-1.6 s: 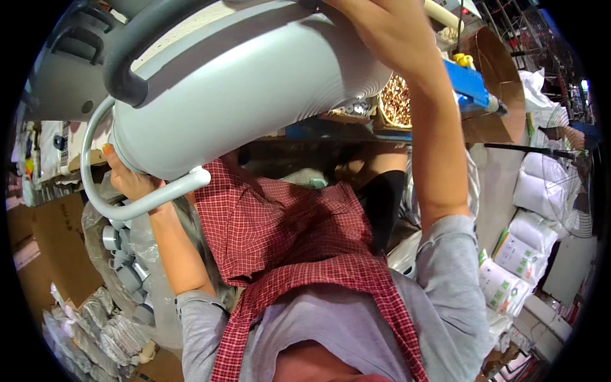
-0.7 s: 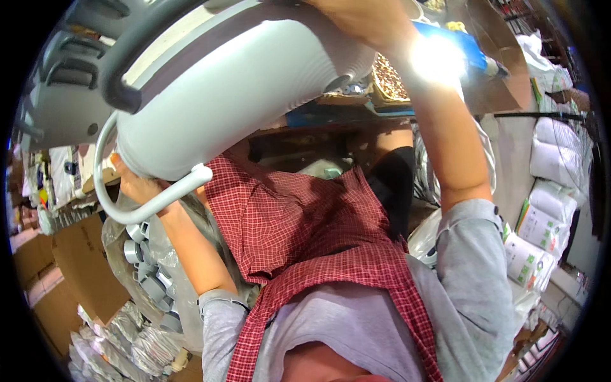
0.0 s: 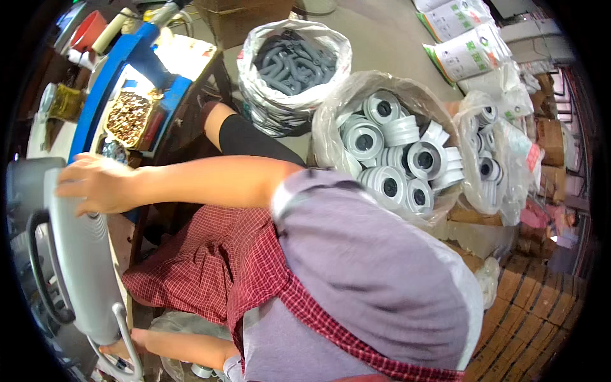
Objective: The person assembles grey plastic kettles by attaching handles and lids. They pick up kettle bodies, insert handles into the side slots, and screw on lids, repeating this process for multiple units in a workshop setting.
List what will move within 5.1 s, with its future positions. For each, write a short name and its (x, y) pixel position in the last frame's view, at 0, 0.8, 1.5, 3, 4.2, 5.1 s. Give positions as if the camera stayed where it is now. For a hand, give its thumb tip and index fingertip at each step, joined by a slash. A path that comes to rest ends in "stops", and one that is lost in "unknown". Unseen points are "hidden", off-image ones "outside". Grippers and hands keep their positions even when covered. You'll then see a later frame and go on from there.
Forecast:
grey plastic kettle body: (84, 258) (134, 272) (127, 333) (149, 345) (103, 357) (106, 364)
grey plastic kettle body: hidden hidden (28, 202) (28, 202) (84, 310) (161, 290)
round grey screw-on cap: hidden (398, 132) (103, 231) (103, 247) (124, 334) (122, 335)
left hand: (111, 295)/(111, 284) (135, 301)/(135, 289) (168, 346)/(161, 332) outside unknown
right hand: (77, 217)/(59, 198) (401, 126)/(402, 120) (169, 256)/(104, 234) (63, 296)/(51, 271) unknown

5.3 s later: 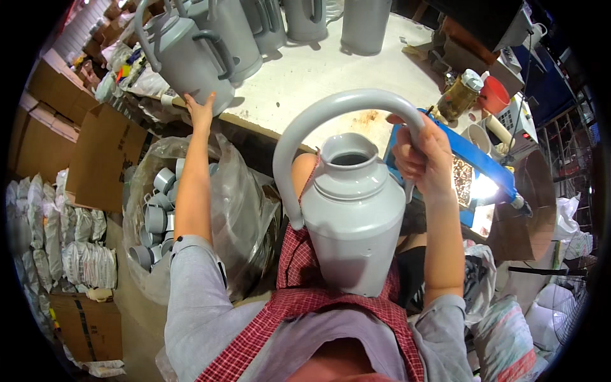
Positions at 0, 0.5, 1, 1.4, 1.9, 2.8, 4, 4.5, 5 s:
grey plastic kettle body: (191, 63) (191, 50) (199, 54) stops
grey plastic kettle body: (351, 220) (358, 213) (343, 222) (335, 214) (292, 165) (294, 144) (307, 140) (344, 126) (441, 151)
round grey screw-on cap: (216, 101) (216, 82) hidden hidden hidden hidden hidden hidden hidden
left hand: (212, 92)/(186, 96) (201, 86)/(192, 83) (306, 154)/(303, 141) (286, 145)/(274, 155) (190, 142)/(206, 131) (203, 147)/(212, 143) (209, 145)/(224, 141) (232, 111)/(247, 109) (366, 107)/(376, 117)
right hand: (431, 125)/(387, 119) (423, 119)/(388, 119) (445, 178)/(449, 172) (458, 182)/(461, 177) (429, 107)/(430, 110) (427, 175)/(425, 168) (440, 114)/(438, 105) (451, 146)/(454, 124) (502, 196)/(506, 186)

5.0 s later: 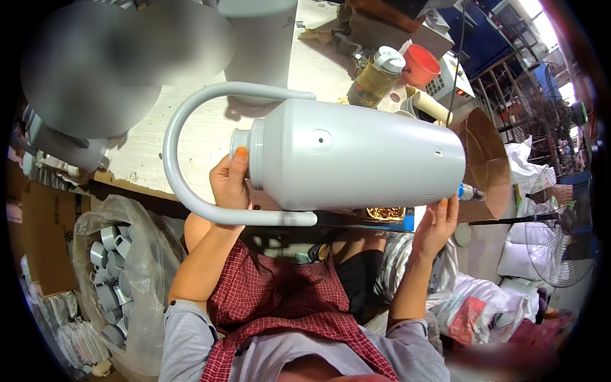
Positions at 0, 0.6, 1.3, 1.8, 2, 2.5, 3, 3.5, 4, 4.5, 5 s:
grey plastic kettle body: (358, 156) (358, 160) (355, 159) (357, 157) (359, 163) (317, 128) (329, 144) (341, 154) (330, 159) (328, 158) (345, 156)
dark grey curved handle: hidden hidden hidden hidden hidden (400, 260) (468, 241) (378, 129) (353, 123) (353, 123) (355, 115)
left hand: (237, 151)/(255, 156) (239, 144)/(255, 152) (239, 142)/(258, 152) (238, 143)/(258, 155) (235, 139)/(246, 141) (214, 131)/(222, 119) (201, 139)/(214, 134) (276, 160)/(275, 153) (285, 161)/(278, 155) (287, 163)/(278, 155) (263, 140)/(276, 152)
right hand: (444, 200)/(449, 183) (443, 197)/(449, 182) (436, 198)/(441, 183) (443, 197)/(448, 181) (433, 203)/(438, 190) (397, 264)/(404, 260) (460, 251)/(475, 237) (384, 144)/(372, 108) (348, 138)/(340, 106) (347, 138)/(341, 106) (341, 135)/(349, 102)

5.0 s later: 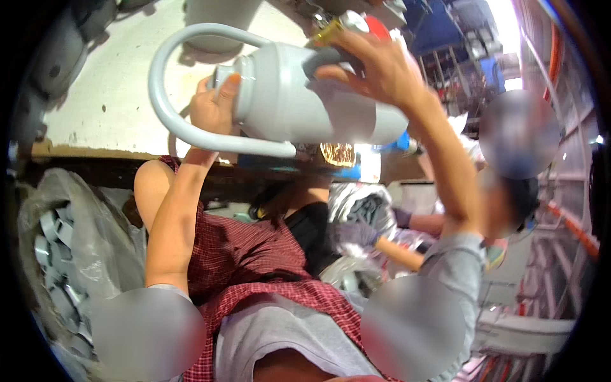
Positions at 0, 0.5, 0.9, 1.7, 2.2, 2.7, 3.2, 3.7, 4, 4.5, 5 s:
grey plastic kettle body: (310, 97) (149, 129) (163, 161) (162, 149) (147, 140) (167, 129) (219, 113) (217, 115) (228, 111) stops
dark grey curved handle: (336, 57) (85, 39) (95, 80) (87, 64) (63, 68) (101, 48) (187, 33) (204, 25) (193, 26) (158, 48) (159, 42)
left hand: (232, 76)/(236, 94) (35, 190)/(39, 171) (45, 226)/(56, 195) (47, 224)/(57, 198) (45, 229)/(52, 205) (49, 204)/(64, 181) (64, 159)/(88, 142) (86, 132)/(105, 127) (84, 122)/(105, 116) (84, 106)/(108, 107) (84, 106)/(107, 105)
right hand: (320, 73)/(331, 46) (349, 151)/(352, 142) (342, 141)/(343, 136) (289, 77)/(296, 72) (292, 138)/(291, 132) (326, 74)/(324, 66) (338, 103)/(342, 93) (347, 90)/(357, 77) (307, 35)/(305, 10) (310, 55)/(308, 24) (309, 51)/(307, 26)

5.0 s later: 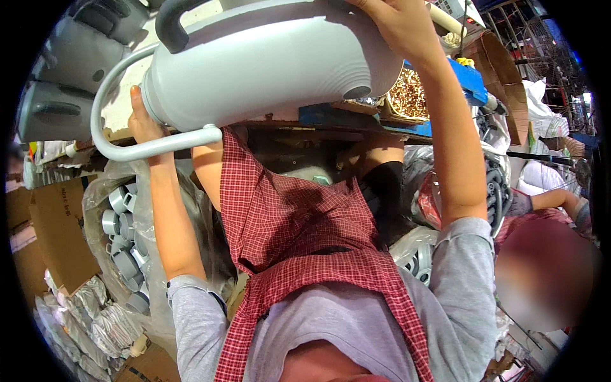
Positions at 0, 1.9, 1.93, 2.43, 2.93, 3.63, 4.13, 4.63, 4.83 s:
grey plastic kettle body: (272, 65) (238, 150) (243, 152) (255, 157) (227, 175) (152, 165) (119, 159) (70, 102) (78, 96)
dark grey curved handle: (174, 19) (165, 75) (166, 80) (159, 101) (124, 99) (72, 172) (89, 118) (94, 41) (98, 36)
round grey screw-on cap: hidden (406, 133) (387, 130) (392, 106) (356, 109) (241, 69) (180, 76) (86, 148) (78, 153)
left hand: (130, 91)/(157, 85) (133, 176)/(144, 156) (132, 182)/(144, 161) (133, 228)/(143, 205) (110, 230)/(119, 211) (88, 296)/(84, 272) (61, 262)/(65, 243) unknown
right hand: outside (448, 224)/(482, 188) (429, 226)/(474, 184) (379, 240)/(434, 166) (335, 268)/(366, 221) outside (170, 56)/(182, 65) unknown

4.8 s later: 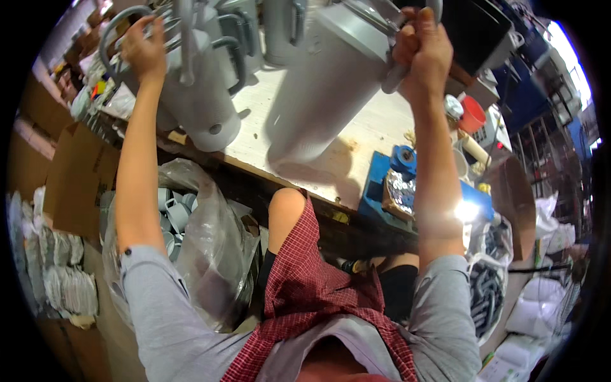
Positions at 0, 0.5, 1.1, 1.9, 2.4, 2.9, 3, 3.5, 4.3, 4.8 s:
grey plastic kettle body: (329, 81) (313, 256) (308, 259) (306, 258) (304, 258) (302, 265) (296, 264) (276, 198) (415, 169) (416, 172)
left hand: (165, 20)/(160, 19) (256, 143)/(287, 155) (247, 172)/(274, 182) (225, 185)/(250, 191) (223, 206)/(236, 192) (214, 205)/(220, 217) (205, 201)/(216, 212) (172, 191)/(190, 183) (358, 145)/(353, 137) (361, 145)/(357, 136)
right hand: (423, 17)/(403, 16) (381, 190)/(383, 171) (435, 207)/(436, 204) (414, 141)/(414, 139) (412, 143)/(412, 139) (405, 184)/(405, 181) (404, 183)/(405, 182) (425, 148)/(426, 140) (471, 216)/(474, 206) (470, 216)/(474, 207)

